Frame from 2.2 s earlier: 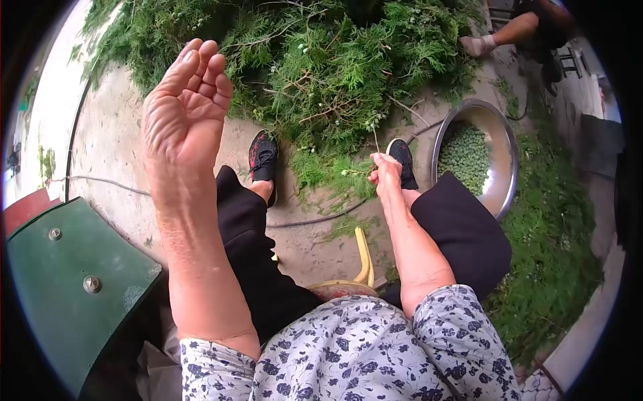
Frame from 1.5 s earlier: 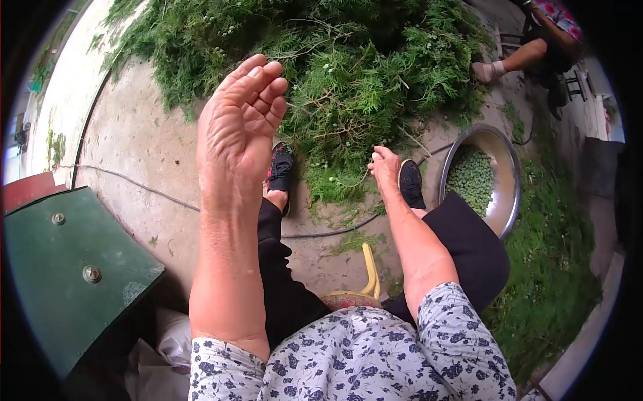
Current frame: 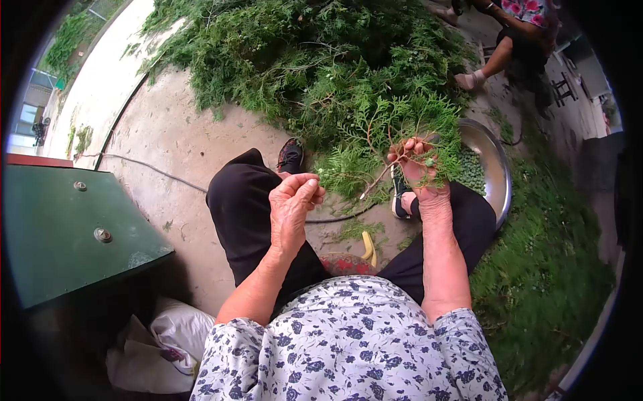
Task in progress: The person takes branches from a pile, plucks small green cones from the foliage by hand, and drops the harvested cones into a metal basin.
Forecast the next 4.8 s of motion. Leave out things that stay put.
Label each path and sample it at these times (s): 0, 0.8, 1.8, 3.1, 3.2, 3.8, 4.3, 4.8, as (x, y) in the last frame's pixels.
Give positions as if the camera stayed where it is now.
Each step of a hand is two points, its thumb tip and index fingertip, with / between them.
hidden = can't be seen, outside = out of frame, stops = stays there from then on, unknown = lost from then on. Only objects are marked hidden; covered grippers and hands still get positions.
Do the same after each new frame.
cypress branch with green cones: (390, 140) (349, 171) (345, 188) (359, 192) (360, 189) (353, 188) (340, 188) (324, 204)
left hand: (314, 181)/(318, 179) (346, 199)/(347, 195) (357, 211)/(358, 209) (361, 219)/(364, 214) (359, 217)/(362, 214) (355, 216)/(355, 207) (309, 190)/(319, 179) (329, 193)/(335, 196)
right hand: (429, 151)/(416, 145) (426, 175)/(424, 170) (430, 174)/(431, 173) (450, 174)/(437, 173) (427, 182)/(415, 188) (386, 193)/(386, 202) (393, 193)/(388, 200) (374, 190)/(373, 190)

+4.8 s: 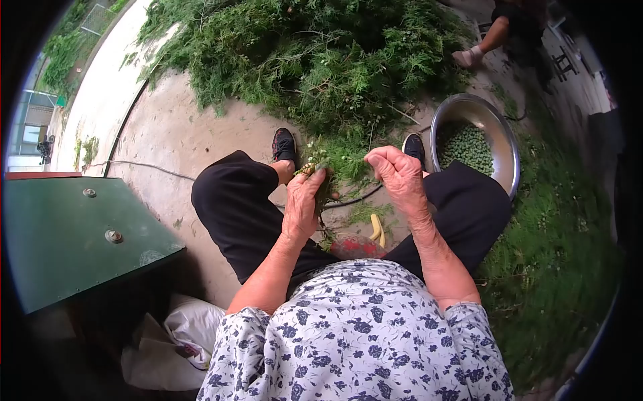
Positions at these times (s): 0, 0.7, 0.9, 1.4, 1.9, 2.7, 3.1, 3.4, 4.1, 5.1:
cypress branch with green cones: (320, 178) (333, 178) (333, 178) (338, 179) (358, 171) (389, 184) (387, 181) (380, 180) (374, 181) (366, 180)
handful of small green cones: hidden hidden hidden hidden hidden hidden hidden (405, 167) hidden (394, 193)
left hand: (322, 166)/(330, 170) (337, 182)/(340, 174) (332, 170)/(339, 171) (339, 174)/(342, 171) (366, 172)/(371, 167) (396, 174)/(396, 173) (389, 166)/(388, 170) (377, 164)/(376, 168) (375, 166)/(378, 161) (349, 157)/(361, 157)
right hand: (369, 160)/(369, 162) (376, 145)/(376, 138) (340, 188)/(338, 180) (347, 177)/(347, 162) (365, 167)/(369, 151) (403, 148)/(398, 156) (415, 144)/(405, 152) (416, 149)/(405, 156) (388, 158)/(381, 167) (392, 157)/(377, 164)

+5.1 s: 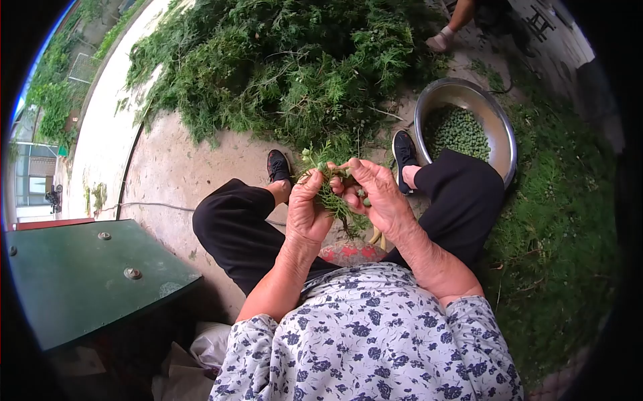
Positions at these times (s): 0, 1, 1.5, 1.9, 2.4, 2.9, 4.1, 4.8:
cypress branch with green cones: (335, 188) (342, 196) (339, 192) (346, 200) (349, 201) (340, 204) (352, 192) (354, 214)
handful of small green cones: (363, 195) hidden hidden hidden hidden (412, 148) hidden hidden
left hand: (314, 170)/(328, 168) (336, 180)/(342, 183) (340, 181)/(348, 182) (343, 184)/(351, 192) (349, 185)/(356, 191) (329, 172)/(338, 178) (280, 145)/(295, 135) (341, 217)/(340, 219)
right hand: (354, 162)/(342, 171) (356, 174)/(352, 179) (356, 168)/(351, 161) (352, 186)/(353, 173) (358, 167)/(355, 172) (416, 129)/(408, 129) (363, 180)/(361, 177) (391, 138)/(387, 134)

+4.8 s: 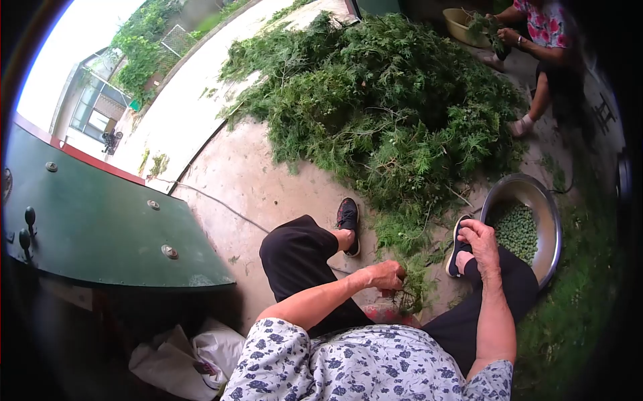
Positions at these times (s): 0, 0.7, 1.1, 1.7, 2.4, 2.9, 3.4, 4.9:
forked cypress branch with brown stem: hidden hidden hidden (399, 171) (399, 171) (399, 171) (417, 145) (409, 137)
left hand: (398, 285)/(396, 286) (341, 154)/(343, 153) (376, 127)/(380, 128) (364, 122)/(370, 123) (354, 116)/(358, 115) (338, 117)/(343, 116) (343, 121)/(348, 120) (378, 122)/(382, 125)
right hand: (464, 230)/(461, 225) (441, 236)/(439, 232) (426, 233)/(424, 230) (437, 230)/(436, 230) (412, 193)/(414, 194) (397, 181)/(402, 171) (421, 147)/(420, 150) (424, 143)/(415, 130)

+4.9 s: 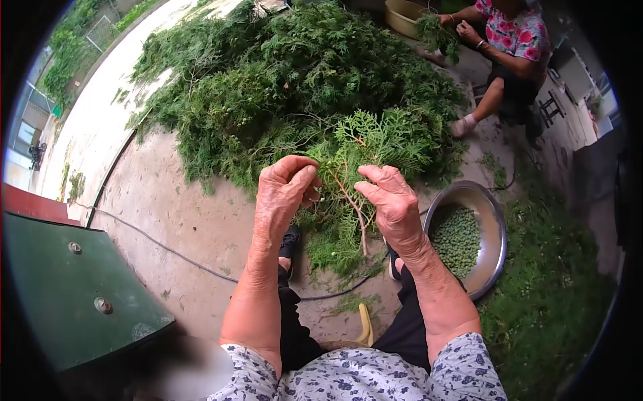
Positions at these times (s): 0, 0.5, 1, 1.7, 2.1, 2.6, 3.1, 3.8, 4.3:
forked cypress branch with brown stem: (350, 175) (352, 188) (348, 189) (305, 163) (299, 161) (299, 160) (315, 165) (352, 189) (354, 194)
left hand: (312, 168)/(317, 169) (337, 167)/(346, 167) (344, 166)/(337, 161) (268, 142)/(281, 142) (254, 142)/(265, 141) (258, 142)/(265, 141) (295, 160)/(303, 149) (356, 180)/(343, 149) (361, 181)/(350, 154)
right hand: (375, 196)/(364, 182) (365, 193)/(351, 187) (365, 191)/(356, 177) (348, 202)/(343, 191) (343, 206)/(332, 196) (351, 201)/(342, 202) (367, 173)/(361, 174) (372, 175)/(368, 171) (375, 174)/(368, 172)

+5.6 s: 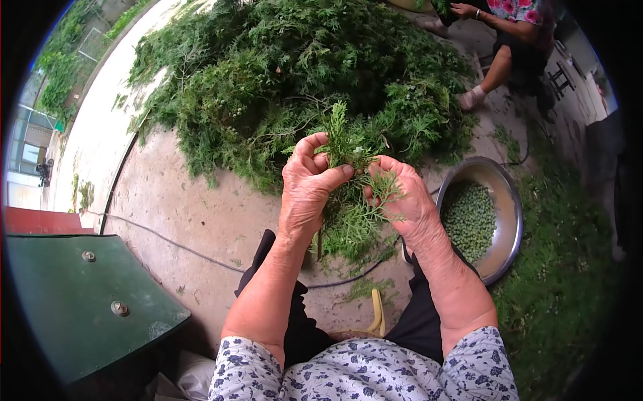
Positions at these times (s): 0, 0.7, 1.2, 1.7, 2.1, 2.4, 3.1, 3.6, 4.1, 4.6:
forked cypress branch with brown stem: (352, 178) (350, 178) (346, 178) (351, 179) (346, 175) (330, 163) (308, 157) (293, 172) (339, 250) hidden
handful of small green cones: hidden hidden (385, 165) (391, 170) (375, 180) (403, 166) hidden hidden hidden hidden
left hand: (350, 168)/(333, 137) (359, 174)/(341, 141) (354, 172)/(337, 138) (363, 176)/(348, 143) (352, 170)/(343, 144) (299, 145)/(314, 130) (247, 151)/(265, 119) (238, 154)/(256, 122) (186, 163)/(192, 158) (160, 182)/(164, 177)
right hand: (371, 169)/(365, 163) (368, 165)/(369, 158) (390, 153)/(386, 150) (369, 169)/(366, 163) (380, 159)/(376, 157) (411, 149)/(401, 145) (452, 159)/(443, 161) (334, 204)/(325, 205) (385, 240)/(385, 237) (162, 115)/(184, 77)

